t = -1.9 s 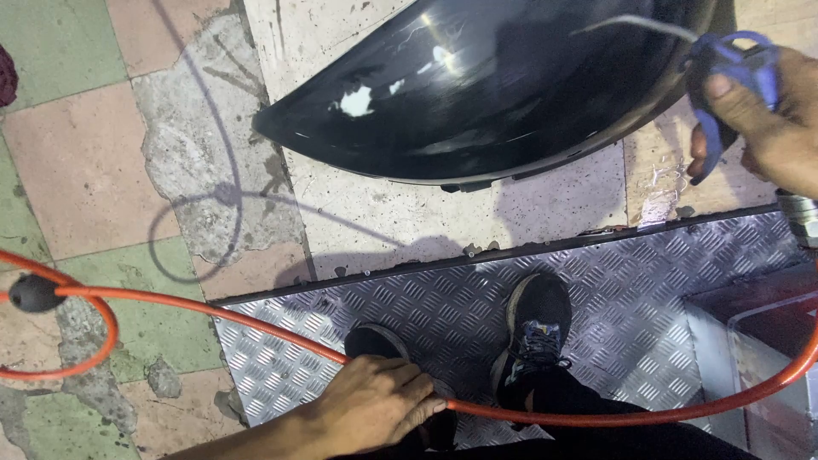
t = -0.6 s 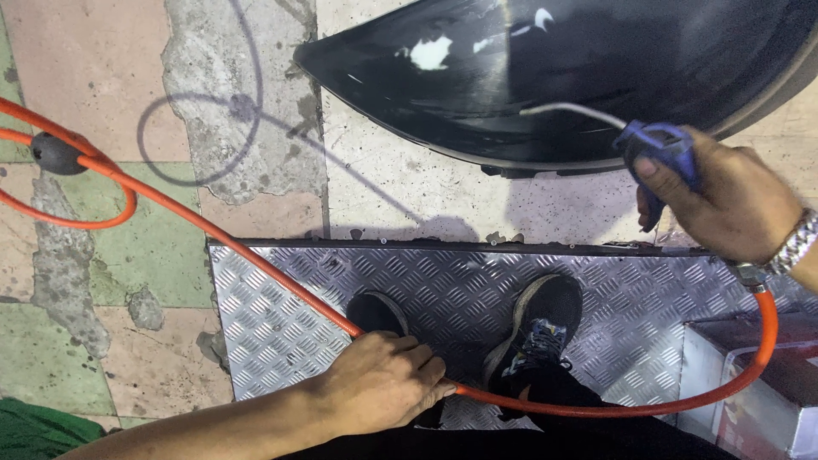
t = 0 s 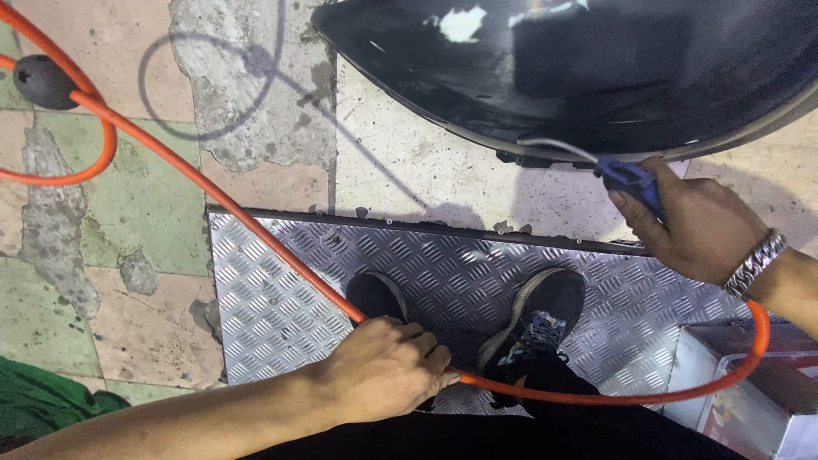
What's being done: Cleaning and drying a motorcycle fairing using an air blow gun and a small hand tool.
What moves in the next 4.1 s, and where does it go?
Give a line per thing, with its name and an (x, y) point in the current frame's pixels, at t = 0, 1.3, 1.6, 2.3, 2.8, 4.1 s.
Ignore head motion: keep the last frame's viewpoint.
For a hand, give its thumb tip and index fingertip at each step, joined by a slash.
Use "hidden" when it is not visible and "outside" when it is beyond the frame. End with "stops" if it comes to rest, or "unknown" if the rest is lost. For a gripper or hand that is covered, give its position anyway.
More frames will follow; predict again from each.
blue air blow gun: (629, 183) (605, 127) (613, 102) (543, 90) (476, 88) (399, 91)
orange air hose: (307, 273) (289, 276) (285, 278) (272, 292) (259, 306) (256, 340)
left hand: (461, 378)/(427, 364) (459, 382)/(429, 369) (451, 381)/(424, 366) (445, 377)/(417, 371) (414, 366)/(399, 361) (390, 375)/(381, 375)
right hand: (618, 204)/(635, 179) (588, 149)/(605, 135) (595, 128)/(615, 109) (532, 114)/(568, 82) (468, 115)/(498, 77) (423, 90)/(429, 78)

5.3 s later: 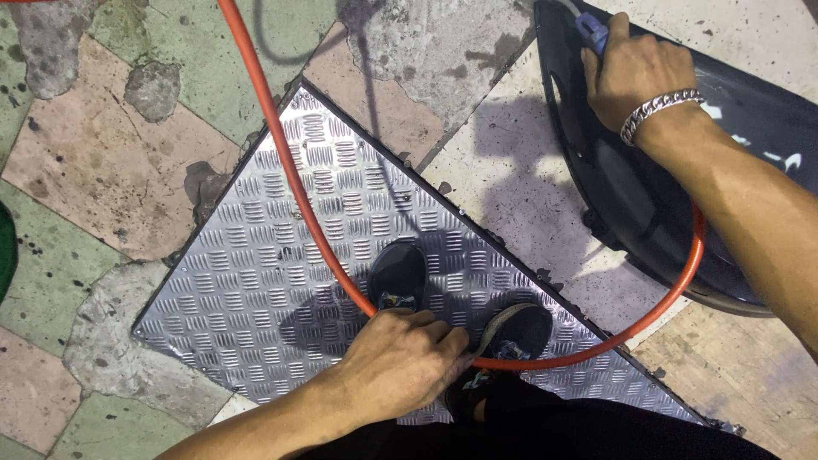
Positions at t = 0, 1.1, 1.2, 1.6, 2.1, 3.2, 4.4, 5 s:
blue air blow gun: (592, 32) (702, 196) (752, 240) outside outside outside (808, 392) (799, 402)
orange air hose: (330, 256) (389, 230) (408, 223) (490, 203) (532, 220) (716, 255) (722, 277) (737, 293)
left hand: (470, 355)/(450, 348) (497, 362)/(481, 341) (502, 358)/(489, 335) (534, 355)/(520, 327) (553, 333)/(545, 309) (652, 356)/(634, 332) (656, 371)/(637, 347) (666, 382)/(651, 359)
right hand: (586, 52)/(620, 41) (688, 210)/(709, 208) (733, 250)/(755, 254) outside outside outside (804, 396)/(788, 394) (794, 406)/(779, 403)

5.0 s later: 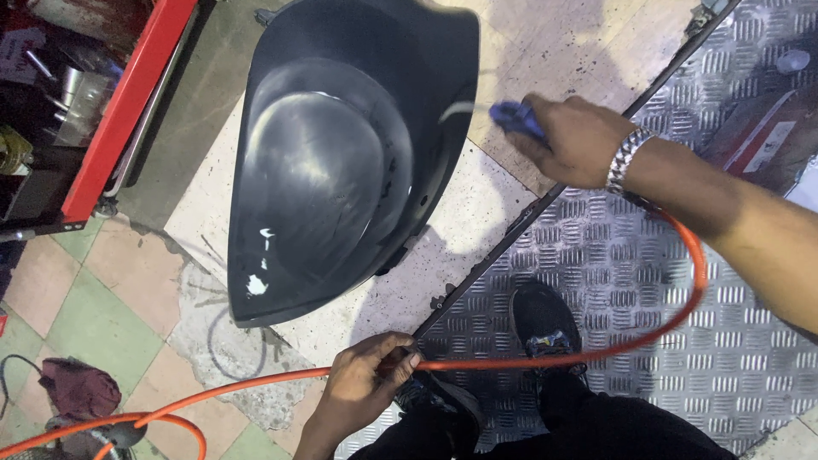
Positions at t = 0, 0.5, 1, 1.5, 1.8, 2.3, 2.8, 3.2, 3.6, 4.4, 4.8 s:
black motorcycle fairing: (343, 147) (343, 147) (343, 147) (343, 147) (343, 147) (343, 147) (343, 147) (349, 150) (308, 190) (297, 202) (297, 202)
blue air blow gun: (515, 119) (493, 139) (467, 207) (438, 270) (437, 273) (507, 171) (505, 48) (484, 47) (476, 140) (439, 143) (435, 125)
orange air hose: (294, 374) (297, 379) (293, 379) (296, 395) (301, 405) (302, 391) (302, 373) (280, 359) (233, 377) (261, 372) (257, 375)
left hand: (416, 361)/(415, 344) (418, 366)/(419, 349) (422, 378)/(421, 357) (418, 390)/(419, 366) (417, 391)/(419, 365) (428, 381)/(427, 358) (413, 345)/(406, 331) (369, 301)/(327, 264) (297, 319)/(244, 302) (339, 325)/(326, 315) (338, 327)/(326, 316)
right hand: (509, 141)/(530, 123) (487, 161)/(508, 135) (467, 227)/(476, 203) (448, 287)/(450, 263) (451, 290)/(454, 268) (503, 187)/(524, 177) (497, 67)/(518, 47) (467, 19)/(477, 43) (462, 141)/(471, 165) (433, 151)/(443, 146) (426, 134)/(439, 129)

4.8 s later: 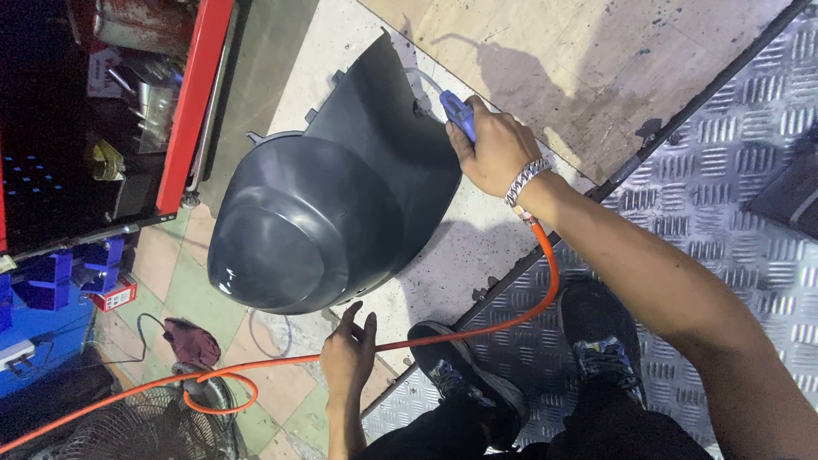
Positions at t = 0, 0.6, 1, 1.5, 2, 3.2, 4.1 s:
blue air blow gun: (459, 115) (436, 66) (435, 74) (467, 133) (478, 138) (369, 270) (304, 335)
orange air hose: (300, 359) (304, 363) (305, 361) (313, 350) (319, 356) (333, 441) outside
left hand: (371, 318)/(362, 305) (375, 316)/(366, 304) (376, 317)/(366, 304) (389, 316)/(381, 300) (395, 321)/(386, 305) (413, 409)/(407, 392) (351, 449)/(350, 450)
right hand: (448, 128)/(466, 118) (431, 80)/(448, 73) (430, 91)/(447, 82) (463, 148)/(481, 148) (475, 153)/(494, 152) (368, 289)/(379, 260) (310, 356)/(322, 345)

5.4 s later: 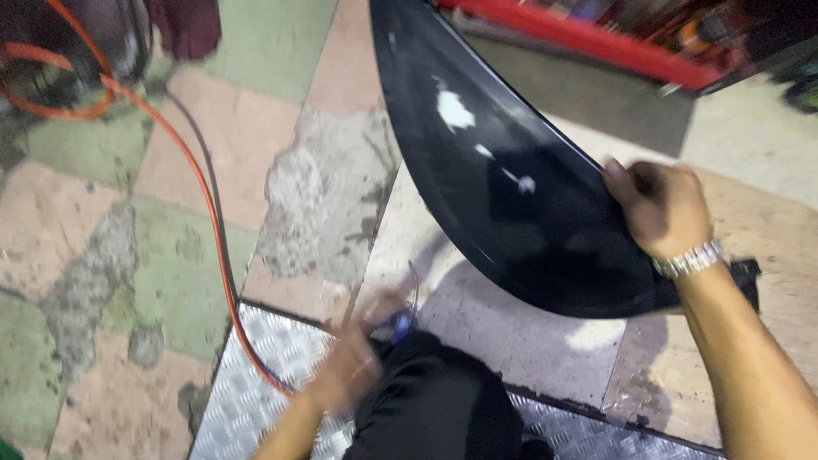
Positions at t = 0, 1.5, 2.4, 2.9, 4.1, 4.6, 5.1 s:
black motorcycle fairing: (530, 185) (614, 270) (602, 268) (571, 232) (554, 230) (633, 264) (644, 259)
blue air blow gun: (396, 326) hidden hidden outside stops
orange air hose: (233, 307) (297, 363) stops
left hand: (341, 308)/(382, 282) (617, 380)/(498, 253) (612, 382)/(505, 267) (560, 342)/(515, 278) (640, 392)/(627, 342) (602, 367)/(618, 316) (623, 433)/(643, 393)
right hand: (604, 166)/(637, 210) (800, 348)/(817, 409) (792, 352)/(805, 410) (780, 347)/(774, 392) (756, 342)/(748, 375) (813, 352)/(769, 361) (798, 342)/(779, 333)

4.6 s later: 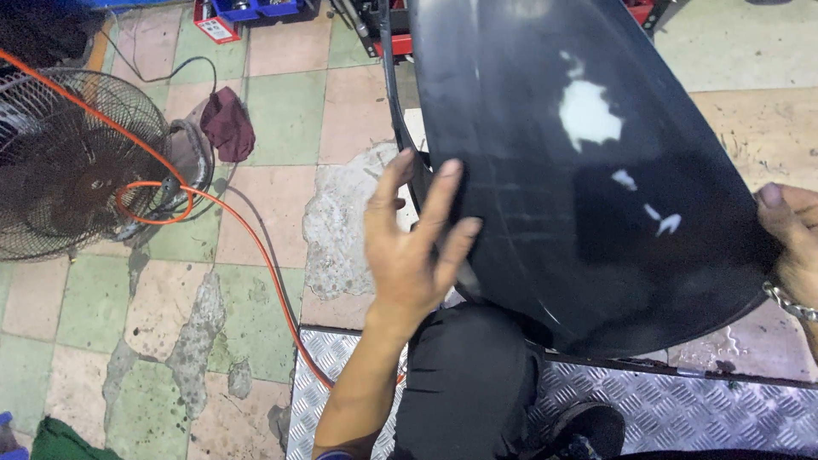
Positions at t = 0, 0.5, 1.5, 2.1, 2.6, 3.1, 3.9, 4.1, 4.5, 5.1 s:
black motorcycle fairing: (575, 179) (590, 174) (590, 170) (649, 136) (721, 137) (668, 152) hidden hidden hidden (782, 420)
left hand: (465, 221)/(445, 174) (488, 260)/(483, 222) (419, 251)/(409, 252) (538, 158)/(527, 144) (682, 152)/(659, 155) (579, 154)/(574, 156) unknown
right hand: (764, 193)/(741, 222) (782, 199)/(768, 200) (777, 200)/(767, 222) outside outside (813, 224)/(794, 222) unknown

